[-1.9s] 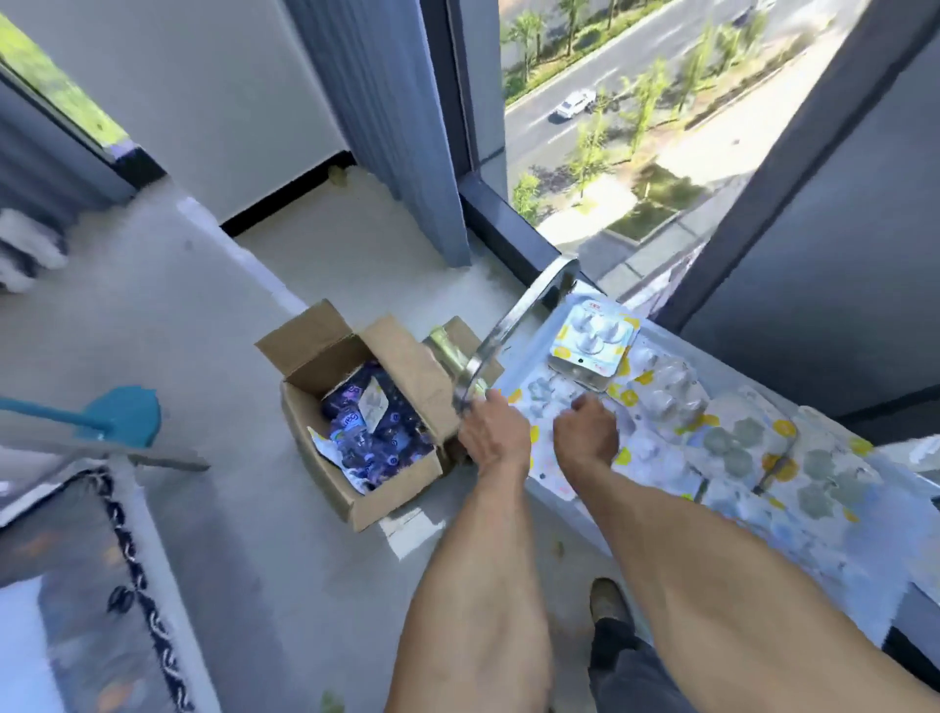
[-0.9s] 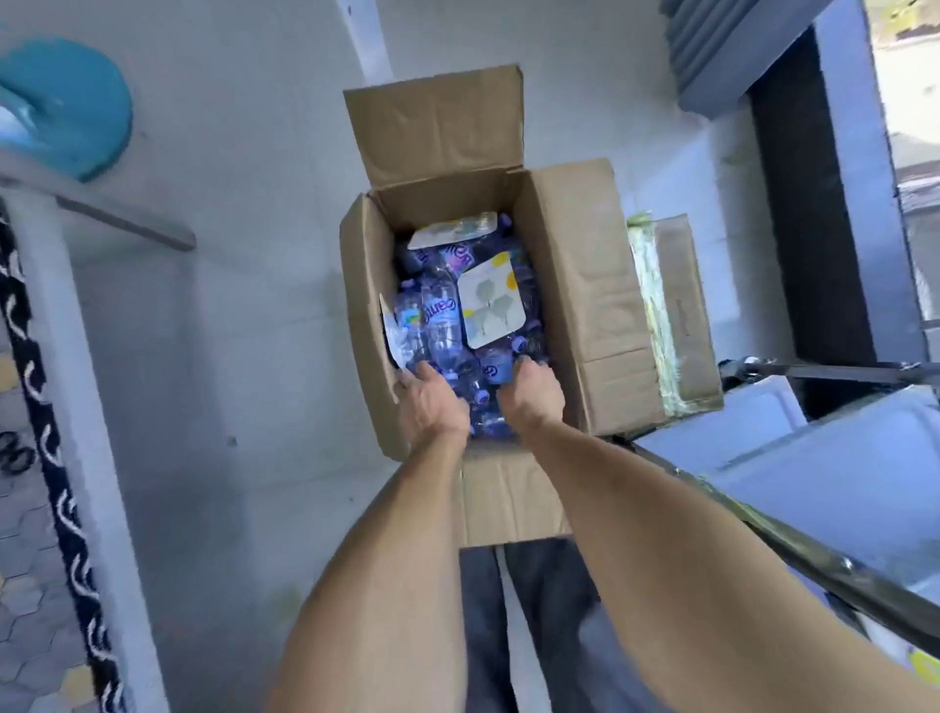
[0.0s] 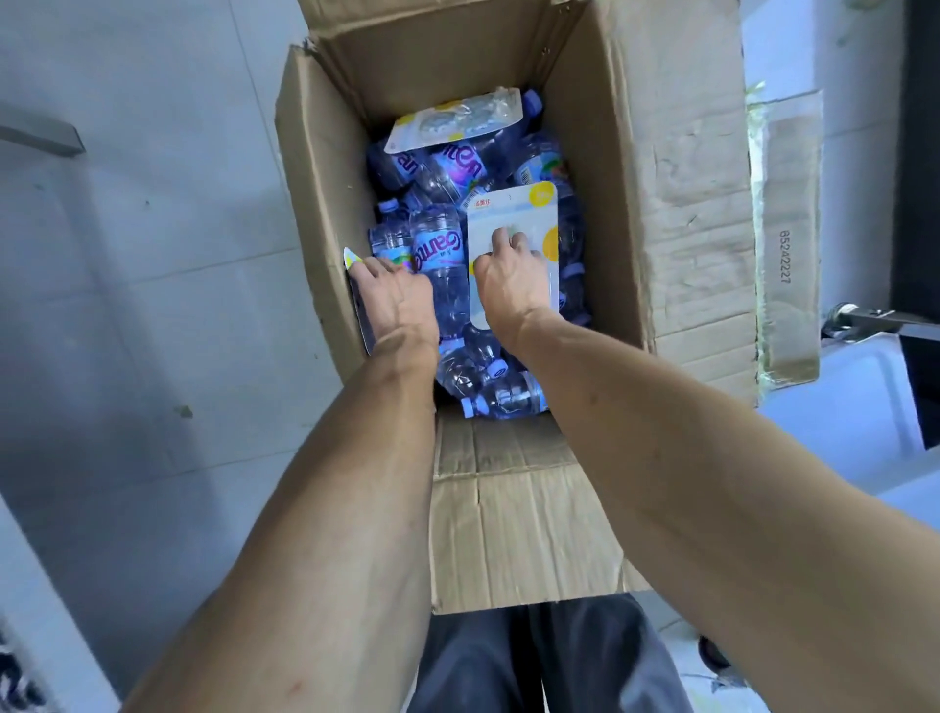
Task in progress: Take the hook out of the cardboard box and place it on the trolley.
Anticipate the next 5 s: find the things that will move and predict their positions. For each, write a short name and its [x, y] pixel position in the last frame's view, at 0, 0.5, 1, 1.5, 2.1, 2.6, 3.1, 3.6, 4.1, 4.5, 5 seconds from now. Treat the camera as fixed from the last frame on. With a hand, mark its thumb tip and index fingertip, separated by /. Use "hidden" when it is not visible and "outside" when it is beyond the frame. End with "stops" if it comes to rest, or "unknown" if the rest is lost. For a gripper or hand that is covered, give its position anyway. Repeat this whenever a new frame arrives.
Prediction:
green hook pack: [514, 250] [536, 302] [576, 289] hidden hidden hidden outside outside outside outside outside
white hook pack: [358, 294] [371, 305] [422, 311] hidden hidden hidden hidden outside outside outside outside
left hand: [392, 308]/[396, 305] [403, 306]/[411, 306] [417, 300]/[419, 284] unknown
right hand: [503, 284]/[492, 266] [542, 297]/[527, 275] [598, 251]/[609, 249] unknown

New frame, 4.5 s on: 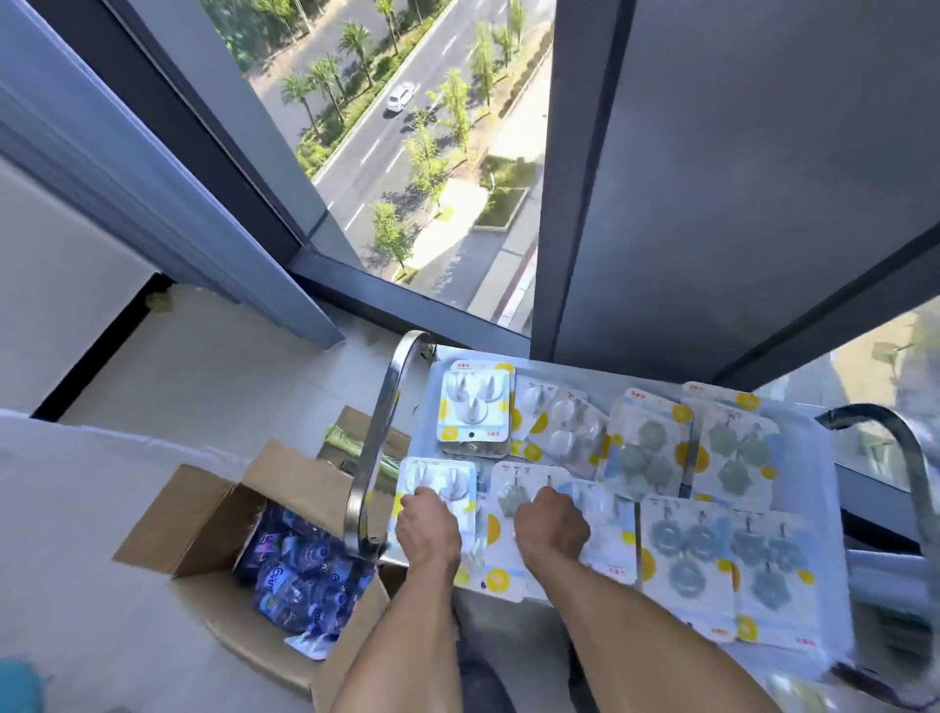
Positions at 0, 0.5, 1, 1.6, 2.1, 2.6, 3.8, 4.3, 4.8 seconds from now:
green hook pack: [526, 517] [523, 499] [529, 512] stops
white hook pack: [436, 503] [450, 490] [442, 496] stops
blue hook pack: [250, 532] [250, 532] [250, 532] [250, 532] [250, 532] [253, 524] [275, 534] [271, 540] [242, 545]
left hand: [436, 501]/[426, 503] [436, 493]/[423, 487] [337, 474]/[334, 463] [140, 637]/[140, 628] [235, 597]/[230, 591] [257, 546]/[237, 540] [267, 538]/[265, 534] [266, 543]/[263, 537] [240, 548]/[238, 542]
right hand: [539, 509]/[539, 508] [518, 493]/[536, 489] [405, 471]/[422, 452] [213, 590]/[228, 578] [283, 616]/[293, 611] [318, 638]/[313, 637] unknown

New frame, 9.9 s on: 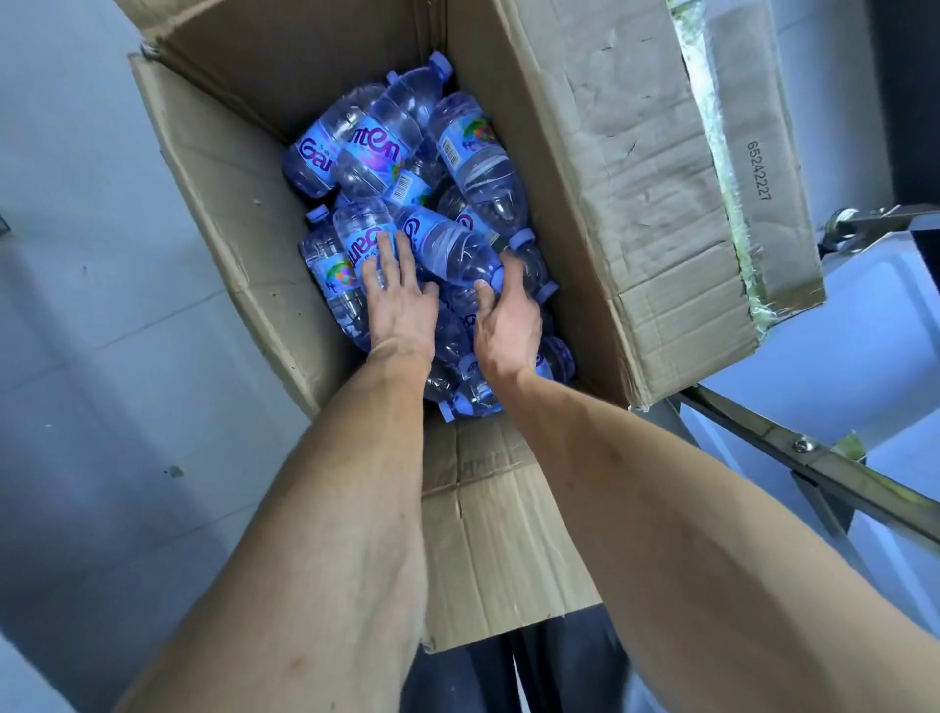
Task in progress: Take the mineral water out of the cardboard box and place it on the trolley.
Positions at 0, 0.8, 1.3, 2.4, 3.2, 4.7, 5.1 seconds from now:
mineral water bottle: [369, 245] [399, 271] [428, 355] [418, 360] [424, 375] [569, 620] outside
mineral water bottle: [449, 248] [491, 241] [481, 308] [474, 317] [480, 348] [652, 609] outside
left hand: [407, 323]/[413, 297] [410, 265]/[377, 250] [359, 297]/[403, 309] [376, 297]/[409, 316] [455, 337]/[411, 342] [595, 591]/[578, 544] outside/[755, 652]
right hand: [485, 279]/[504, 257] [508, 230]/[534, 222] [517, 281]/[541, 287] [502, 297]/[529, 283] [449, 346]/[505, 338] [658, 615]/[633, 584] outside/[800, 712]

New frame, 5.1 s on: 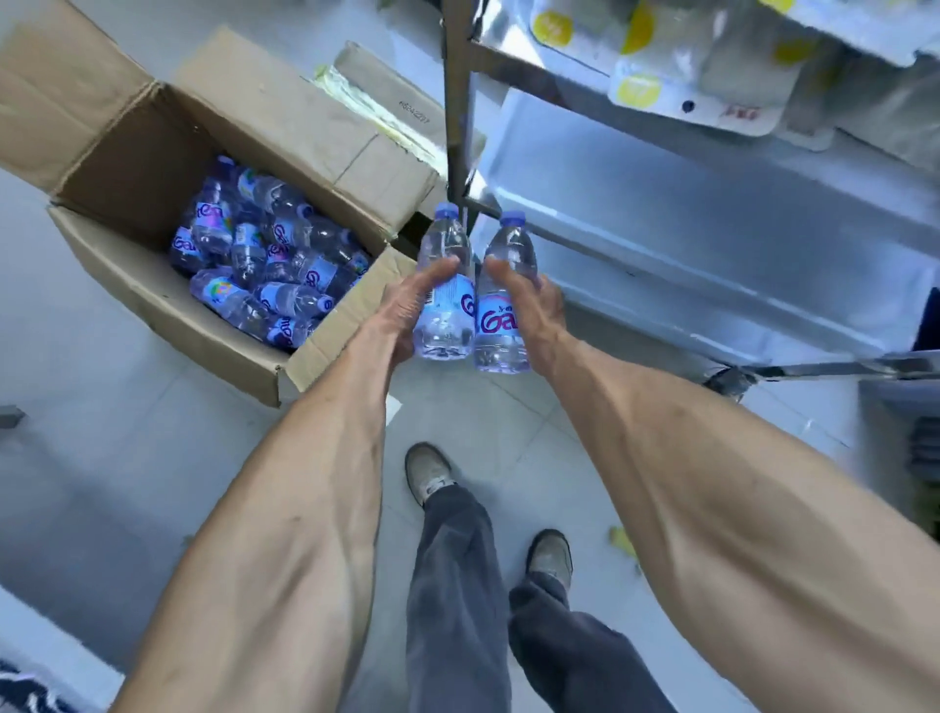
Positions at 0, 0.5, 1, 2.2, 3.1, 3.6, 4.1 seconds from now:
mineral water bottle: [445, 287] [543, 203] [578, 149] [580, 137] [562, 124] [555, 183] [554, 187]
mineral water bottle: [505, 297] [606, 230] [618, 171] [644, 169] [645, 141] [632, 171] [635, 146]
left hand: [452, 269]/[464, 280] [564, 203]/[546, 200] [601, 125]/[590, 105] [584, 165]/[556, 143] [560, 126]/[536, 129] [544, 164]/[538, 142] [538, 154]/[525, 171]
right hand: [483, 269]/[492, 287] [602, 190]/[617, 218] [628, 123]/[671, 120] [616, 161]/[672, 143] [612, 141]/[656, 140] [601, 157]/[645, 164] [596, 166]/[657, 135]

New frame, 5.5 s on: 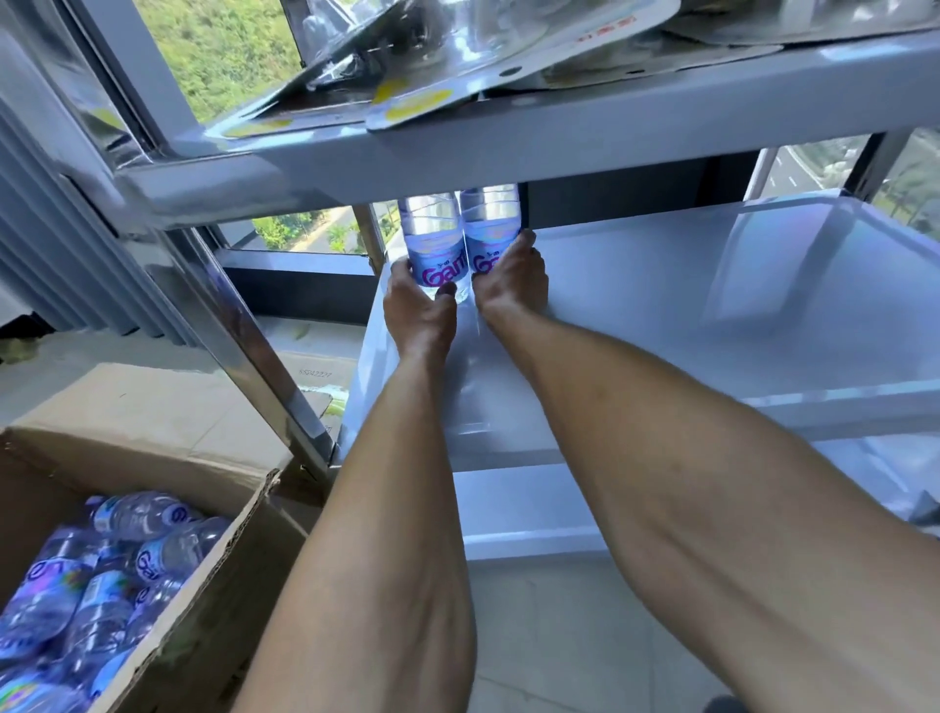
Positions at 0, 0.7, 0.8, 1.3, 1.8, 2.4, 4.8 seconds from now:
mineral water bottle: [433, 235] [433, 258] stops
mineral water bottle: [492, 228] [495, 250] stops
mineral water bottle: hidden hidden hidden hidden hidden [138, 616] outside
left hand: [446, 284]/[419, 266] [422, 291]/[411, 282] [410, 315]/[403, 290] [276, 531]/[296, 514] outside [45, 671]/[52, 654] unknown
right hand: [486, 268]/[521, 240] [496, 285]/[538, 254] [499, 300]/[537, 280] [386, 446]/[388, 424] [91, 536]/[89, 533] [149, 618]/[168, 600] outside

